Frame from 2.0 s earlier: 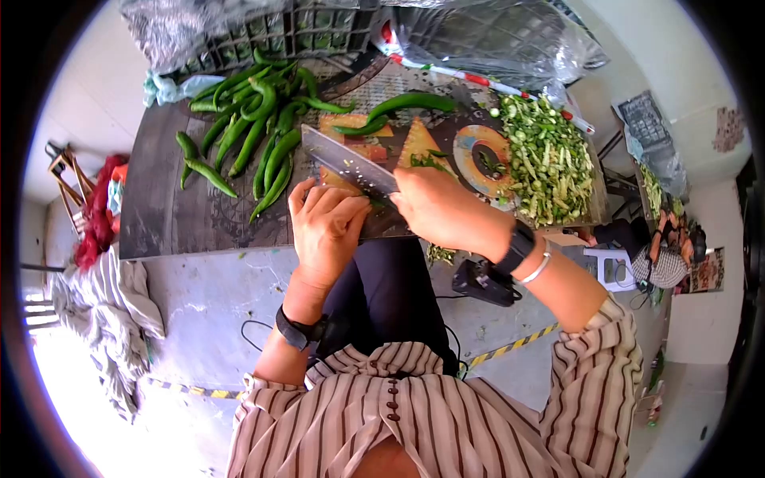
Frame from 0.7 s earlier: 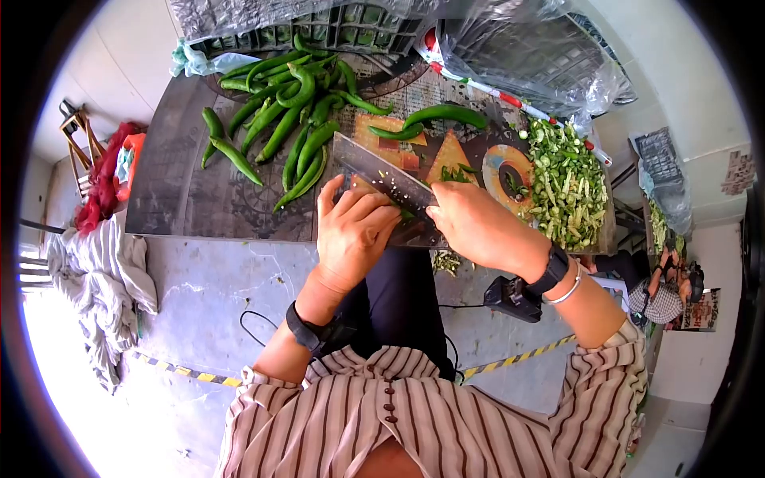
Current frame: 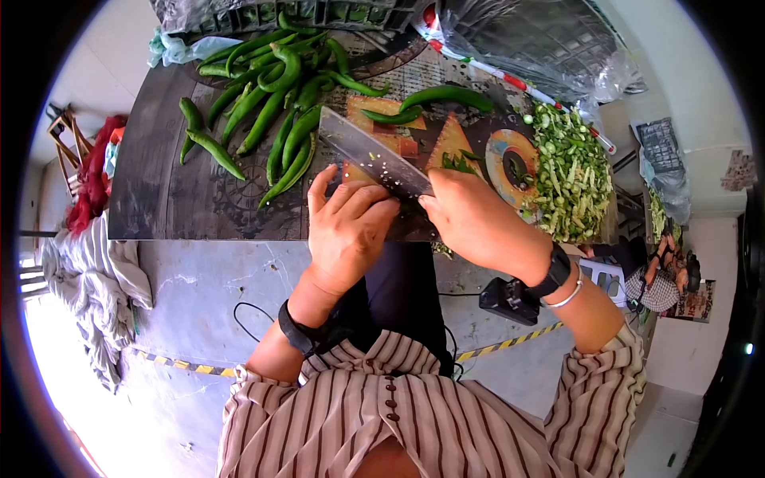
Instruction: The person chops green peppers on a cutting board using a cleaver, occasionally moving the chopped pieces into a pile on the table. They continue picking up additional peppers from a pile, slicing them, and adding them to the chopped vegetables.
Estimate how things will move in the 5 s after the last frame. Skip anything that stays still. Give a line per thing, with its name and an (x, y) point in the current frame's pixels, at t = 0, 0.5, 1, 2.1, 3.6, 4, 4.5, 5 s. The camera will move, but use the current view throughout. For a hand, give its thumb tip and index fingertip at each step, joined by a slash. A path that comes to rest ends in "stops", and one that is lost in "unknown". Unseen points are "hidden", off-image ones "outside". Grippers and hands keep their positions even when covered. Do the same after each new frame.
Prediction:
cleaver with dark red handle: (377, 157) (374, 157) (351, 142) (372, 171) (531, 179) (543, 204) (518, 199) (501, 198)
green pepper: (404, 212) (405, 207) hidden (403, 215) (420, 186) (469, 174) hidden hidden
slender green pepper: (290, 174) (290, 174) (290, 174) (290, 174) (290, 174) (290, 174) (295, 170) (355, 176)
left hand: (386, 209)/(391, 206) (388, 208)/(392, 206) (391, 209)/(394, 206) (389, 210)/(388, 204) (395, 201)/(397, 163) (451, 188)/(458, 164) (304, 177)/(298, 154) (347, 191)/(349, 171)
right hand: (422, 202)/(441, 199) (417, 200)/(428, 197) (393, 185)/(404, 182) (429, 214)/(438, 211) (528, 217)/(523, 220) (541, 241)/(537, 243) (524, 238)/(515, 235) (510, 242)/(504, 242)

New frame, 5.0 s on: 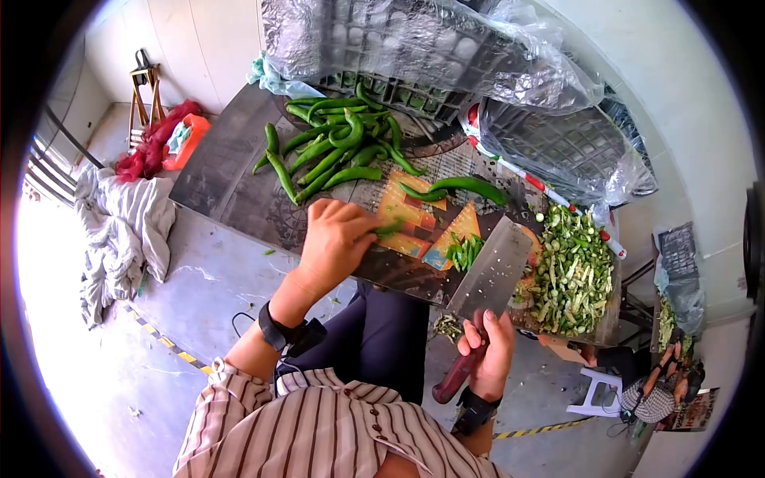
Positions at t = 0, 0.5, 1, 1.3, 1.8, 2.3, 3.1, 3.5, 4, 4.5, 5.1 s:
cleaver with dark red handle: (490, 272) (489, 271) (485, 277) (482, 270) (465, 235) (409, 234) (394, 220) (396, 213) (391, 223) (380, 210) (372, 207)
slender green pepper: (380, 229) (373, 225) (385, 243) (399, 244) (394, 243) (396, 243) (396, 248) (396, 243) (394, 244) (392, 245) (386, 246)
left hand: (371, 238)/(377, 223) (367, 245)/(377, 216) (373, 239)/(389, 223) (390, 250)/(395, 233) (386, 249)/(392, 231) (381, 250)/(386, 239) stops
right hand: (490, 311)/(486, 310) (489, 308)/(486, 308) (486, 315)/(481, 308) (481, 310)/(479, 307) (473, 288)/(469, 287) (445, 271)/(446, 263) (422, 253)/(432, 250) (431, 250)/(441, 249) (426, 256)/(429, 248) (416, 240)/(424, 239) (405, 240)/(412, 237)

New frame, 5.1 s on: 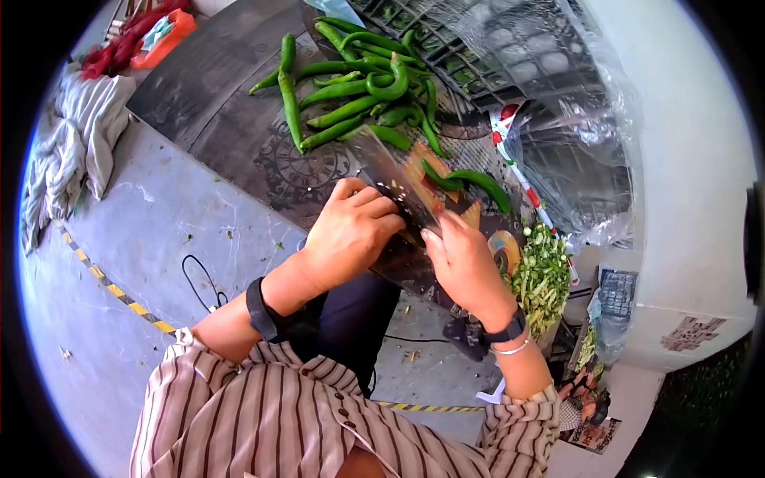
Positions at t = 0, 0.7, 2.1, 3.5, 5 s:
cleaver with dark red handle: (397, 183) (424, 197) (405, 184) (392, 186) (372, 198)
left hand: (389, 232)/(397, 228) (383, 240)/(400, 216) (377, 232)/(378, 230) (368, 239)/(381, 236) (360, 240)/(379, 236)
right hand: (428, 235)/(434, 232) (444, 255)/(453, 255) (432, 239)/(443, 241) (425, 240)/(435, 243) (411, 250)/(418, 250)

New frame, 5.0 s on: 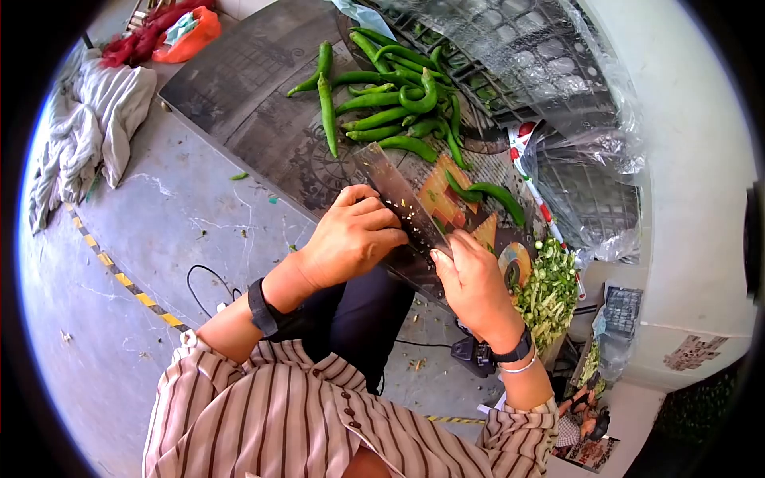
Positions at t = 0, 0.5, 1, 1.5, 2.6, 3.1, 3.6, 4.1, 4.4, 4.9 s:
cleaver with dark red handle: (402, 203) (402, 198) (422, 183) (401, 202) (404, 187) (396, 192) (408, 183) (403, 191) (406, 179) (538, 273)
slender green pepper: hidden hidden (415, 243) hidden hidden hidden hidden hidden hidden (436, 234)
left hand: (387, 243)/(405, 240) (389, 243)/(404, 238) (391, 243)/(402, 242) (392, 244)/(402, 241) (390, 246)/(401, 242) (390, 248)/(400, 243) (386, 245)/(404, 243) (385, 247)/(401, 245) (388, 243)/(402, 240) (396, 239)/(425, 214)
right hand: (436, 254)/(442, 254) (433, 250)/(441, 249) (446, 239)/(455, 244) (436, 258)/(443, 256) (436, 243)/(447, 247) (427, 247)/(439, 247) (438, 239)/(449, 243) (431, 247)/(445, 251) (428, 232)/(440, 239) (520, 311)/(510, 316)

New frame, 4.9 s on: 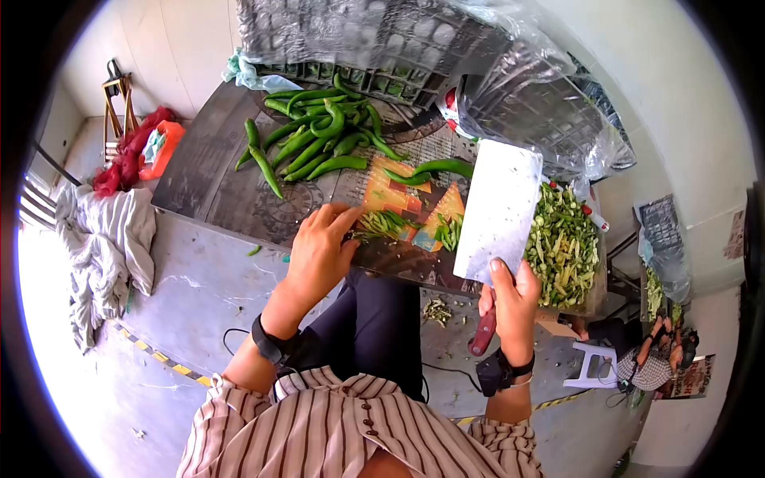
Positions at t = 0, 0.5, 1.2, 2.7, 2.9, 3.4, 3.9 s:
cleaver with dark red handle: (497, 215) (531, 271) (512, 272) (479, 264) (470, 255) (462, 255) (461, 258)
slender green pepper: (382, 223) (444, 231) hidden hidden hidden hidden hidden
thick green pepper: (337, 164) (337, 164) (336, 164) (370, 228) (374, 232) (371, 231) (357, 228)
left hand: (352, 242)/(362, 211) (415, 232)/(436, 211) (315, 198)/(321, 171) (353, 236)/(368, 217) (358, 236)/(372, 216) (350, 233)/(365, 214) (324, 233)/(335, 217)
right hand: (496, 260)/(490, 270) (523, 307)/(516, 315) (508, 307)/(503, 308) (476, 302)/(474, 304) (467, 294)/(463, 300) (459, 294)/(456, 301) (459, 297)/(455, 302)

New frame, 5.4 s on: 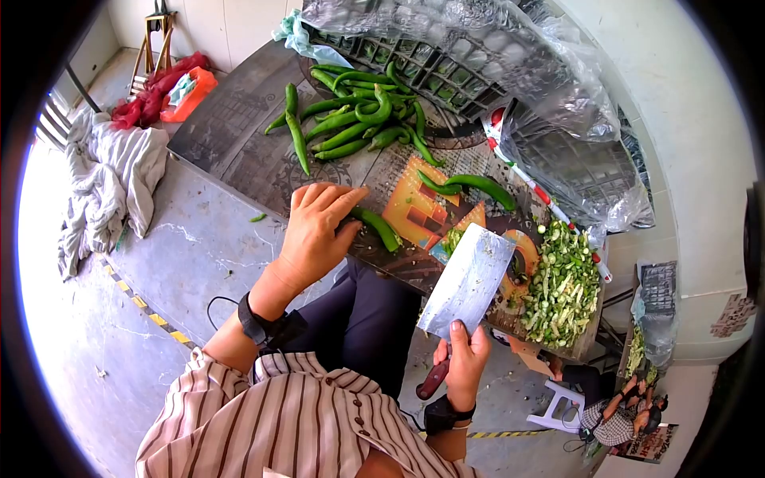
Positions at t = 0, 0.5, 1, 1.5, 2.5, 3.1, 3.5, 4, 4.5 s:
cleaver with dark red handle: hidden (463, 285) (465, 280) (433, 232) (396, 222) (393, 220) (392, 218) (393, 218) (383, 201)
thick green pepper: (375, 223) (389, 232) (394, 242) (399, 244) stops
left hand: (354, 226)/(365, 191) (378, 239)/(395, 217) (387, 251)/(399, 230) (386, 249)/(394, 240) stops

